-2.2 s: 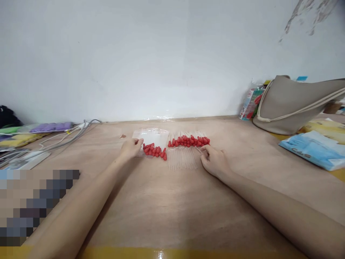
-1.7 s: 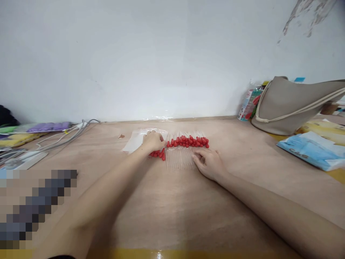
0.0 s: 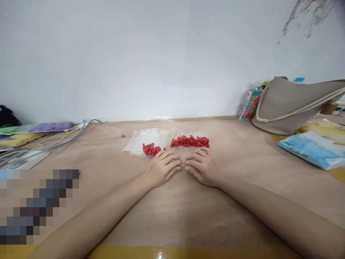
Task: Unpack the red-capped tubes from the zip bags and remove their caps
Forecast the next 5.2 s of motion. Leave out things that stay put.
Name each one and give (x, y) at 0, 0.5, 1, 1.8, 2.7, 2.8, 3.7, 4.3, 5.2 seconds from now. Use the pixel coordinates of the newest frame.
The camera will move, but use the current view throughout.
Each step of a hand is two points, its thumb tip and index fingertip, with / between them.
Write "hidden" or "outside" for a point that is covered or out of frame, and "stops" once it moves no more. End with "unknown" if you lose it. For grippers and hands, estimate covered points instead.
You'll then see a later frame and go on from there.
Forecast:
red cap: (178, 166) (165, 155) (152, 144) (141, 145) stops
clear plastic tube: (183, 165) (184, 169) (200, 149) (197, 154) hidden hidden hidden hidden hidden
red cap: hidden hidden hidden hidden (173, 143) (173, 144) (175, 159) (176, 165) (179, 174)
clear plastic tube: hidden hidden hidden hidden hidden hidden (188, 155) (185, 167) (184, 175)
left hand: (179, 168)/(182, 163) (181, 170)/(180, 170) (154, 151)/(159, 147) (147, 142)/(144, 143) (175, 138)/(169, 143) (174, 138)/(169, 142) (173, 161)/(171, 165) (181, 171)/(182, 165) (180, 174)/(179, 177)
right hand: (187, 167)/(185, 166) (188, 170)/(185, 171) (205, 153)/(200, 150) (197, 155)/(196, 154) (200, 151)/(196, 152) (200, 151)/(196, 152) (200, 156)/(197, 143) (186, 167)/(187, 169) (189, 177)/(188, 178)

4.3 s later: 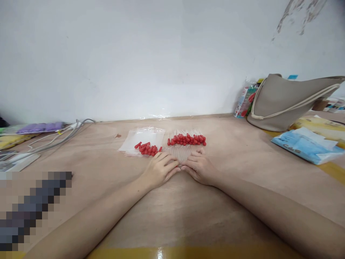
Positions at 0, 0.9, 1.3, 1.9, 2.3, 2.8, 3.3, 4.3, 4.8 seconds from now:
red cap: (173, 164) (175, 173) (156, 159) (136, 143) hidden hidden hidden hidden hidden
clear plastic tube: (182, 166) (181, 173) (193, 150) (194, 152) hidden hidden hidden hidden hidden
red cap: hidden hidden hidden hidden hidden (168, 143) (163, 129) (173, 162) (159, 152)
clear plastic tube: hidden hidden hidden hidden hidden hidden (167, 121) (181, 162) (179, 169)
left hand: (178, 170)/(179, 164) (177, 173)/(175, 176) (155, 150)/(157, 153) (143, 141)/(142, 138) (149, 140)/(150, 141) (169, 140)/(164, 139) (163, 132)/(162, 133) (176, 165)/(177, 162) (176, 171)/(171, 173)
right hand: (183, 166)/(183, 167) (186, 176)/(185, 177) (199, 154)/(193, 149) (198, 154)/(195, 153) (192, 156)/(193, 154) (198, 150)/(194, 150) (198, 150)/(194, 146) (183, 163)/(181, 161) (184, 170)/(183, 170)

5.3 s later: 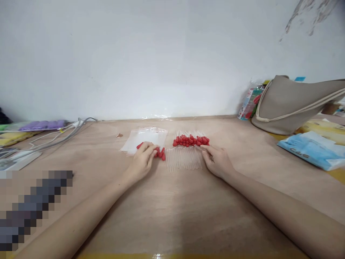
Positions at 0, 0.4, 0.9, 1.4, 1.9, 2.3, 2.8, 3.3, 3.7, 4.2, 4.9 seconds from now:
red cap: (149, 144) (140, 138) (143, 143) hidden hidden hidden hidden hidden hidden hidden hidden
red cap: hidden hidden hidden hidden (177, 142) (171, 152) (174, 163) (176, 168) (177, 172) (150, 144) hidden
clear plastic tube: hidden hidden hidden hidden hidden (181, 142) (185, 163) (183, 169) (184, 171) (202, 149) (201, 155)
left hand: (154, 151)/(158, 149) (140, 140)/(138, 138) (142, 140)/(142, 140) (168, 142)/(165, 142) (180, 136)/(174, 141) (170, 154)/(167, 155) (174, 165)/(172, 163) (180, 172)/(178, 170) (178, 174)/(173, 172) (154, 144)/(154, 139) (166, 137)/(162, 142)
right hand: (206, 151)/(201, 149) (207, 154)/(204, 153) (199, 156)/(197, 154) (200, 153)/(196, 151) (200, 152)/(197, 150) (200, 152)/(199, 141) (189, 165)/(186, 163) (187, 171)/(185, 171) (192, 171)/(189, 171) (208, 154)/(204, 148) (204, 157)/(200, 154)

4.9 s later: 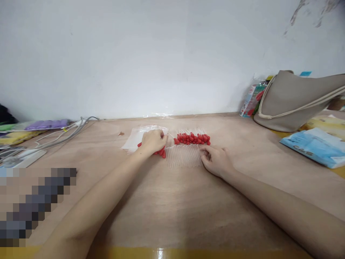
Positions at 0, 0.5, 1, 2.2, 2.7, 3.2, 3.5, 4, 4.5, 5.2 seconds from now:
red cap: hidden (175, 140) (169, 149) (177, 170) (158, 152) (145, 140) (146, 140) hidden hidden hidden
clear plastic tube: hidden hidden (180, 142) (183, 170) (193, 151) (199, 149) (199, 150) hidden hidden hidden
red cap: hidden hidden (168, 140) (168, 140) (168, 140) (168, 140) (168, 140) (168, 140) (168, 153) (177, 168)
clear plastic tube: hidden hidden (170, 133) (170, 133) (170, 133) (170, 133) (170, 133) (176, 141) (181, 150) (183, 168)
left hand: (167, 136)/(163, 140) (175, 137)/(172, 139) (171, 151)/(170, 152) (179, 172)/(174, 173) (159, 154)/(161, 155) (147, 136)/(144, 138) (145, 130)/(144, 135) (171, 140)/(164, 141) (169, 153)/(165, 154) (180, 172)/(181, 164)
right hand: (205, 155)/(201, 152) (203, 151)/(201, 152) (204, 148)/(202, 142) (188, 171)/(187, 172) (200, 157)/(194, 154) (205, 153)/(201, 151) (203, 153)/(199, 151) (194, 158)/(196, 154) (197, 154)/(199, 140) (185, 169)/(183, 169)

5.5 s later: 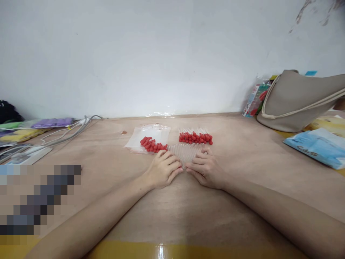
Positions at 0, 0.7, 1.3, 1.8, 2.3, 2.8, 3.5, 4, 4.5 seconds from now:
red cap: (180, 168) (179, 172) (146, 135) (147, 139) hidden hidden hidden hidden hidden
clear plastic tube: (185, 169) (184, 172) (198, 148) (198, 149) hidden hidden hidden hidden hidden
red-capped clear tube: hidden hidden hidden hidden hidden (182, 135) (176, 145) (180, 154) (183, 164)
left hand: (182, 170)/(181, 169) (181, 173)/(178, 174) (144, 133)/(147, 138) (149, 132)/(146, 136) (173, 135)/(170, 136) (184, 138)/(183, 136) (171, 154)/(172, 154) (170, 160)/(171, 159) (181, 170)/(184, 161)
right hand: (188, 169)/(187, 169) (192, 174)/(185, 172) (202, 153)/(195, 147) (200, 152)/(196, 149) (193, 159)/(193, 152) (196, 154)/(196, 149) (207, 147)/(204, 145) (204, 146)/(199, 143) (192, 165)/(192, 166)

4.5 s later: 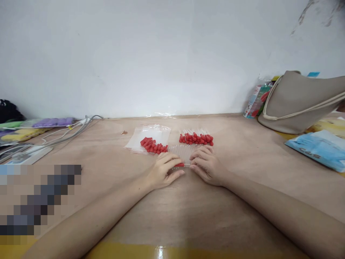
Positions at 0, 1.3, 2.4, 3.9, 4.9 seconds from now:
red-capped clear tube: (184, 165) hidden (175, 153) (212, 149) (214, 150)
red-capped clear tube: hidden hidden hidden (194, 134) (181, 169)
left hand: (182, 171)/(184, 162) (164, 159)/(166, 163) (170, 157)/(173, 154) (197, 133)/(193, 137) (177, 173)/(178, 165)
right hand: (192, 166)/(192, 167) (206, 151)/(205, 151) (209, 147)/(207, 148) (216, 141)/(217, 146) (189, 169)/(189, 170)

